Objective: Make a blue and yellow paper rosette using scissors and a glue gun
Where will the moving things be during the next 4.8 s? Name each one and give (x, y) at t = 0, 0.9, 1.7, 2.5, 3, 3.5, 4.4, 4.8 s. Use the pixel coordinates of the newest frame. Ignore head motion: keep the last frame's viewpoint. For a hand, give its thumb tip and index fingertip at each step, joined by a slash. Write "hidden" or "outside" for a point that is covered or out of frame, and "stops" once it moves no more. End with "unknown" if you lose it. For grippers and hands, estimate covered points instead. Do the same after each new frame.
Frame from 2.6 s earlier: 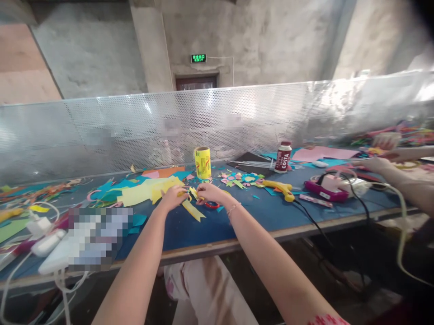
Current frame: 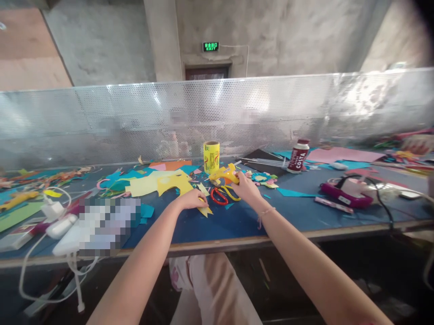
yellow glue gun: (227, 173) (214, 183) (208, 185) (211, 187) (212, 188) (217, 189) (226, 192) (237, 179)
left hand: (207, 205)/(206, 207) (187, 183)/(186, 185) (188, 188)/(188, 190) stops
right hand: (234, 184)/(234, 176) (218, 191)/(226, 187) (214, 192)/(221, 189) (218, 193)/(222, 187) (222, 193)/(226, 189) (225, 195)/(229, 189) (235, 196)/(236, 192) (236, 192)/(242, 180)

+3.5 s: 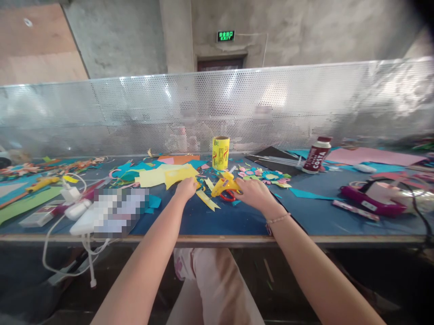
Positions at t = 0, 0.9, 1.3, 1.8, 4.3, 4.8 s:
yellow glue gun: (225, 184) (233, 188) (244, 176) (305, 177) hidden hidden
left hand: (196, 183)/(194, 186) (195, 183)/(194, 187) (195, 182)/(194, 186) (197, 168)/(198, 178) unknown
right hand: (233, 191)/(237, 185) (244, 193)/(245, 189) (245, 189)/(252, 178) (303, 185)/(304, 180) (203, 192)/(201, 189) (203, 193)/(200, 193)

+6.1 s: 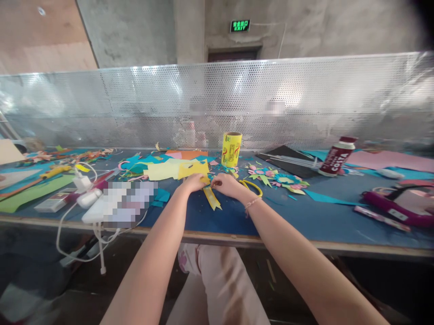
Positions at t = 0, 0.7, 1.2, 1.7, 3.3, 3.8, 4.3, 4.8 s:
blue and yellow paper rosette: (209, 180) (209, 180) (209, 180) (210, 181) (207, 178) (206, 163) stops
yellow paper sheet with cutouts: (193, 168) (193, 168) (193, 168) (193, 168) (201, 167) (197, 156) stops
right hand: (215, 186)/(211, 187) (215, 187)/(210, 189) (215, 187)/(210, 189) (220, 195)/(214, 198) (219, 182)/(221, 181) (212, 184)/(212, 184) (213, 189)/(211, 186) (213, 190)/(211, 185)

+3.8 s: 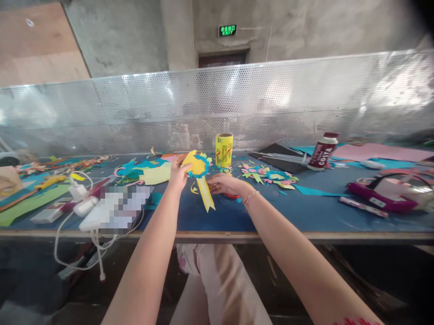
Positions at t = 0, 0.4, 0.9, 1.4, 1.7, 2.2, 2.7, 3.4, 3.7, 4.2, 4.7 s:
blue and yellow paper rosette: (199, 166) (198, 165) (198, 165) (200, 166) (200, 168) (204, 172) (213, 166) (210, 168) (210, 166) stops
yellow paper sheet with cutouts: (190, 160) (188, 160) (188, 159) (190, 160) (190, 161) (196, 162) (184, 171) (169, 177) stops
left hand: (192, 164)/(184, 156) (191, 163)/(183, 156) (192, 163)/(184, 155) (193, 163)/(186, 154) (194, 164)/(187, 155) (199, 166)/(191, 154) (196, 172)/(194, 169) (206, 167)/(204, 168) (213, 176)/(211, 173) stops
right hand: (206, 185)/(206, 186) (207, 191)/(205, 188) (207, 191)/(204, 187) (206, 188)/(207, 182) (205, 184)/(208, 180) (208, 171)/(207, 169) (217, 162)/(218, 159) (217, 162)/(219, 166) (218, 162)/(222, 166) (214, 167)/(218, 163) (214, 167)/(222, 165)

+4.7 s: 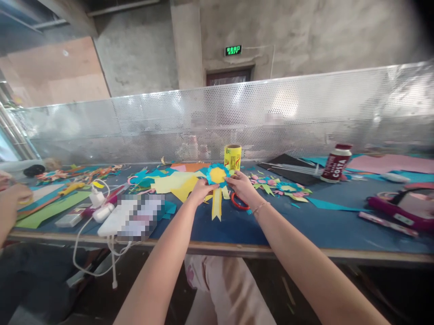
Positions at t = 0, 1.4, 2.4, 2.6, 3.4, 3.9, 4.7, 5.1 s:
red and yellow scissors: (241, 200) (240, 197) (228, 186) (235, 184) (232, 184) (230, 185) (223, 195) (223, 196)
blue and yellow paper rosette: (217, 175) (198, 169) (197, 175) (206, 173) (219, 174) (194, 164) (174, 163) (173, 163)
yellow notched paper ribbon: (217, 204) (208, 191) (205, 189) (210, 192) (217, 202) (205, 187) (195, 182) (194, 182)
left hand: (222, 186)/(219, 182) (204, 175)/(202, 175) (202, 175)/(197, 173) (211, 178)/(206, 176) (221, 182)/(219, 181) (200, 170)/(198, 171) (181, 167)/(182, 167) (180, 167)/(180, 168)
right hand: (224, 178)/(232, 175) (239, 197)/(242, 189) (217, 183)/(227, 180) (220, 177)/(231, 176) unknown

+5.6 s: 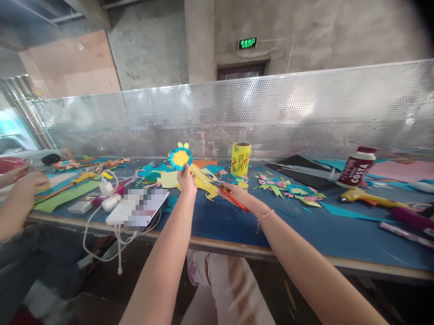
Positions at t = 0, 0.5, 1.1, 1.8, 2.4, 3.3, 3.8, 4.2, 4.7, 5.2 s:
blue and yellow paper rosette: (181, 158) (181, 159) (182, 158) (185, 159) (185, 158) (186, 158) (188, 157) stops
left hand: (187, 163)/(187, 163) (188, 162)/(188, 162) (189, 163)/(188, 164) (192, 163)/(191, 164) (193, 163)/(192, 164) (192, 163)/(192, 164) (194, 163)/(195, 165) (194, 164)/(194, 165) (195, 163)/(195, 165) (198, 163)/(197, 165)

